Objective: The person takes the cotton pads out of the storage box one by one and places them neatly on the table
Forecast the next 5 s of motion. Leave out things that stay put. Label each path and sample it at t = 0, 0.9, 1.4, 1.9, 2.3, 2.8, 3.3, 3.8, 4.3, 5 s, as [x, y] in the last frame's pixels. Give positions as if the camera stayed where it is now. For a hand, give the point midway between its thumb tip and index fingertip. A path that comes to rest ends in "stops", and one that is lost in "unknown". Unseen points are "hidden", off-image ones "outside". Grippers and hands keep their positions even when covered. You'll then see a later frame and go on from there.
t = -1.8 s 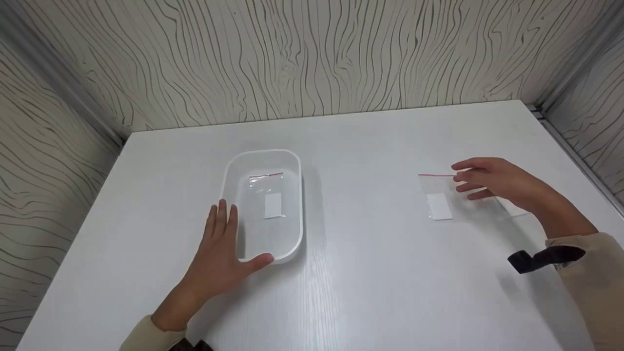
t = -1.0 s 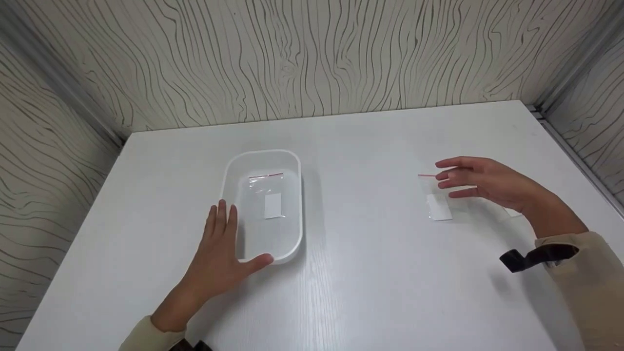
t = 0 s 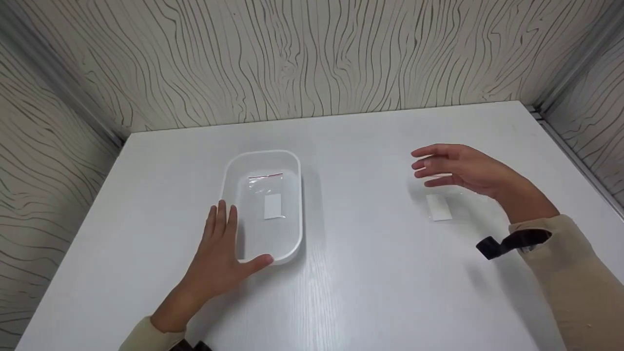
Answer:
right hand: [424, 169] [401, 154] [382, 151] [371, 150] [360, 152] [345, 153] [326, 157] [312, 161] [295, 165] [274, 164]

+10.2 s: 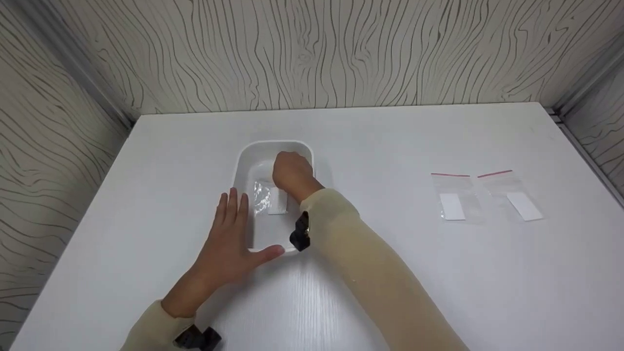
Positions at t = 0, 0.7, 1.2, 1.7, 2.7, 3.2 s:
right hand: [292, 184] [288, 178] [282, 179] [281, 184] [280, 177] [281, 173]

